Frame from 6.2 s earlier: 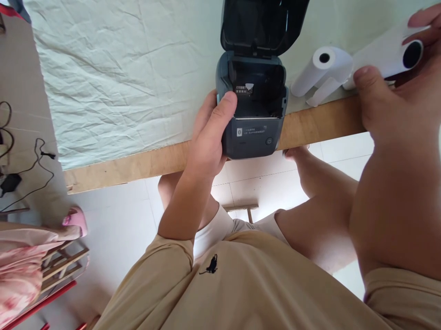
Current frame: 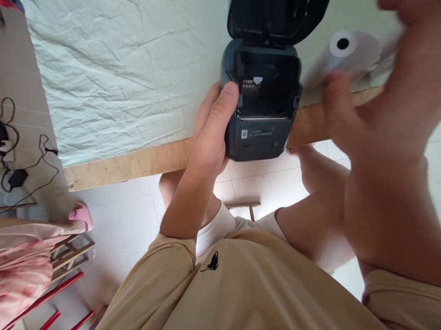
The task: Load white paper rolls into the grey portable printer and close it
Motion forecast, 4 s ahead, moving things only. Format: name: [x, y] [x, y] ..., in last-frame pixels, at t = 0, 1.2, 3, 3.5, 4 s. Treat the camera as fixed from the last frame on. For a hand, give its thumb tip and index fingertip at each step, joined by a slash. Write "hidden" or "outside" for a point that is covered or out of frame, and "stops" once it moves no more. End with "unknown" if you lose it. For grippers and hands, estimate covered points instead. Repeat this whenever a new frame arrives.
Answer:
white paper roll with narrow core: [339, 57] hidden [269, 135] [263, 137] [270, 107]
left hand: [229, 66]/[248, 89] [246, 78]/[254, 88] [242, 71]/[250, 74] [216, 75]/[239, 107] [253, 75]/[262, 94]

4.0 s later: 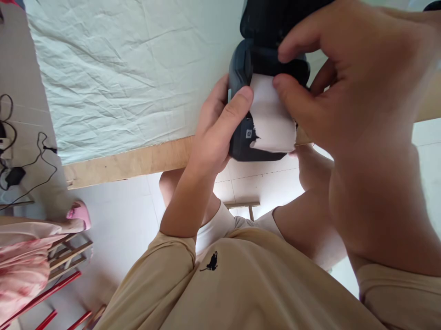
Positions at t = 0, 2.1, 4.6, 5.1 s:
white paper roll with narrow core: [272, 105] [335, 61] stops
white paper roll with wide core: hidden hidden [265, 104] [269, 113]
left hand: [257, 72]/[265, 92] [243, 79]/[254, 76] [266, 81]/[262, 82] [277, 100]/[259, 86]

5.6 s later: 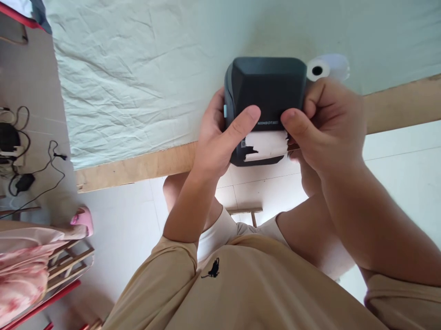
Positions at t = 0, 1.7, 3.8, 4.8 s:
white paper roll with wide core: [265, 145] [276, 110] hidden [396, 48]
left hand: [259, 93]/[249, 88] [226, 90]/[240, 115] [224, 85]/[246, 104] [218, 80]/[250, 99]
right hand: [275, 114]/[312, 123] [307, 73]/[301, 74] unknown

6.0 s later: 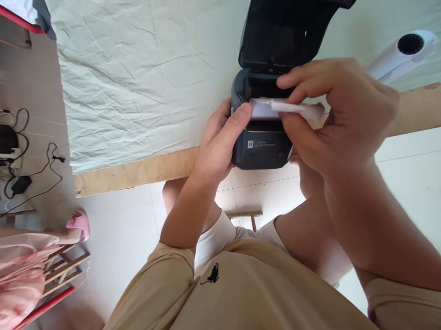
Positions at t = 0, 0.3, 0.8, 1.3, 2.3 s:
white paper roll with narrow core: [276, 109] [266, 120] [271, 126] [274, 149] [274, 145]
left hand: [248, 93]/[261, 109] [264, 105]/[259, 110] [273, 130]/[258, 96] [270, 111]/[262, 99] [264, 108]/[261, 95]
right hand: [287, 113]/[285, 115] [266, 163]/[270, 151] unknown

